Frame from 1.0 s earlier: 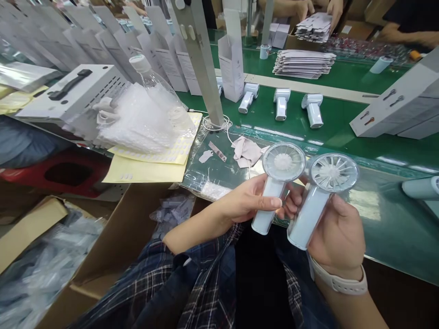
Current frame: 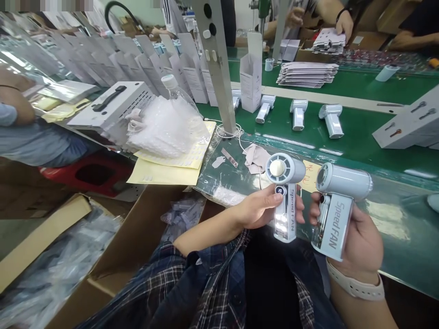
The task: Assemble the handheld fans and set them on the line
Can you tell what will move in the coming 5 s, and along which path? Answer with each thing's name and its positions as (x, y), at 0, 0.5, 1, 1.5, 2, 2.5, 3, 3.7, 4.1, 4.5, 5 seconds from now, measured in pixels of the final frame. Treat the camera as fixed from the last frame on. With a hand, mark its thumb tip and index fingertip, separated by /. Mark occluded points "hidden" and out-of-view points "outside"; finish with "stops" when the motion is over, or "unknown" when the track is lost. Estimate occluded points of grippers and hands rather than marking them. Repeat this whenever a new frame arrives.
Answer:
light blue handheld fan: (285, 192) (289, 191) (287, 192) (293, 194) (321, 212) (269, 164) (239, 136) (411, 192) outside outside outside
light blue handheld fan: (338, 205) (353, 203) (361, 205) hidden hidden hidden hidden outside outside outside hidden
light blue handheld fan: (298, 113) (298, 113) (298, 113) (298, 113) (298, 113) (298, 113) (298, 113) (298, 113) (298, 113) (341, 70) (288, 149)
light blue handheld fan: (332, 120) (332, 120) (332, 120) (332, 120) (332, 120) (332, 120) (332, 120) (332, 120) (332, 120) (358, 88) (305, 149)
left hand: (284, 196)/(299, 195) (288, 207)/(305, 199) (287, 205)/(299, 198) (277, 182)/(303, 210) (321, 197)/(338, 197) unknown
right hand: (347, 198)/(322, 193) (344, 198)/(320, 191) (342, 198)/(319, 192) (352, 202)/(316, 200) (337, 229)/(369, 202) unknown

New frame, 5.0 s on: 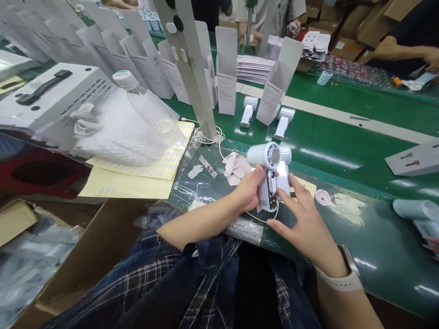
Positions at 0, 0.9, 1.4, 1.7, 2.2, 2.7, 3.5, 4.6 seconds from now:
light blue handheld fan: (266, 172) (234, 169) (231, 168) (226, 165) (232, 169) (238, 165) (276, 200) (271, 195)
light blue handheld fan: (283, 169) (263, 161) (263, 161) (258, 157) (262, 162) (263, 170) (330, 219) (312, 214)
white charging cable: (257, 218) (245, 219) (241, 222) (238, 227) (240, 222) (227, 159) stops
left hand: (263, 165)/(277, 176) (224, 159)/(257, 177) (224, 167)/(258, 182) (220, 167)/(256, 180) (212, 164)/(251, 182) (251, 174)/(266, 169) (277, 225)/(270, 198) (272, 208)/(266, 195)
right hand: (270, 214)/(274, 191) (256, 213)/(257, 222) (248, 213)/(254, 228) (255, 207)/(253, 221) (263, 207)/(261, 222) (287, 199)/(286, 191) (299, 223)/(300, 210) (298, 216)/(293, 208)

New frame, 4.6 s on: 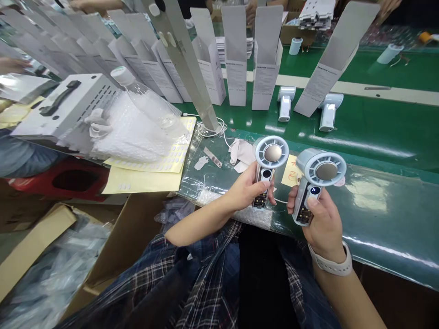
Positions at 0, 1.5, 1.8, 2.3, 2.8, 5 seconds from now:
light blue handheld fan: (268, 166) (279, 186) (280, 179) (282, 176) (289, 179) hidden
light blue handheld fan: (314, 183) (320, 200) (314, 191) (333, 194) (331, 186) (409, 196)
left hand: (276, 188)/(270, 177) (268, 196)/(265, 183) (287, 195)/(288, 180) (277, 180)/(285, 175) (284, 197)/(270, 175) unknown
right hand: (306, 195)/(300, 189) (328, 204)/(309, 195) (325, 190)/(304, 186) (356, 196)/(315, 193) (337, 182)/(327, 169) (389, 209)/(415, 188)

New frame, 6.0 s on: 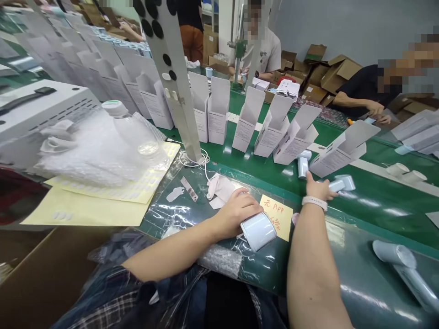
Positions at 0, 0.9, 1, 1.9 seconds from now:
light blue handheld fan: (258, 230) (257, 222) (256, 220) (247, 238)
light blue handheld fan: (303, 164) (307, 186) (308, 190) (239, 198)
light blue handheld fan: (341, 185) (329, 222) (334, 228) (232, 234)
left hand: (257, 216)/(261, 212) (252, 218)/(259, 212) (251, 217)/(258, 213) (244, 222)/(252, 218)
right hand: (306, 174)/(321, 181) (314, 199)/(322, 202) (316, 204)/(323, 207) (250, 244)/(259, 223)

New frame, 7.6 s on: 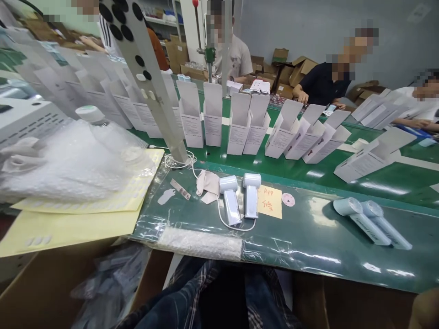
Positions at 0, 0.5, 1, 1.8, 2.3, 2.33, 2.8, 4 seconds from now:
light blue handheld fan: (230, 198) (230, 198) (233, 194) (207, 188) (211, 189) (212, 188) (209, 192) (165, 196)
light blue handheld fan: (251, 194) (251, 194) (247, 185) (227, 181) (229, 178) (229, 179) (227, 181) (186, 180)
white charging cable: (232, 228) (232, 228) (232, 228) (228, 237) (206, 240) (205, 240) (204, 240) (163, 245)

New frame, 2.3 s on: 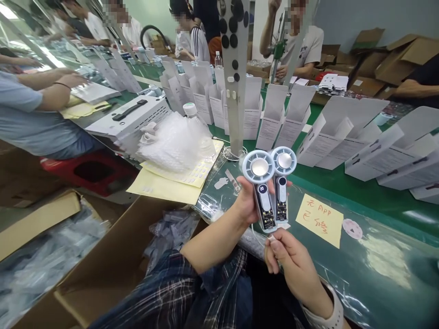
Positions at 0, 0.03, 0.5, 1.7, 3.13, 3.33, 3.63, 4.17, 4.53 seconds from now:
light blue handheld fan: (261, 186) (263, 185) (259, 188) (222, 181) (225, 213) (260, 189) (253, 195) (264, 207) (261, 206)
light blue handheld fan: (283, 180) (283, 181) (280, 182) (242, 172) (246, 204) (261, 232) (300, 221) (310, 229) (302, 226)
white charging cable: (257, 234) (256, 234) (257, 234) (238, 228) (278, 222) stops
left hand: (239, 177)/(271, 194) (239, 179)/(271, 195) (236, 182)/(269, 199) (189, 180)/(227, 186) (194, 201)/(222, 216) (232, 244)/(242, 215) (251, 209)/(264, 204) (270, 236)/(272, 219) (266, 232)/(266, 211)
right hand: (273, 232)/(265, 245) (273, 233)/(265, 247) (274, 232)/(264, 247) (271, 231)/(274, 247) (249, 177)/(262, 156) (244, 219)/(243, 195) (281, 233)/(287, 221) (293, 243)/(293, 228) (287, 233)/(288, 223)

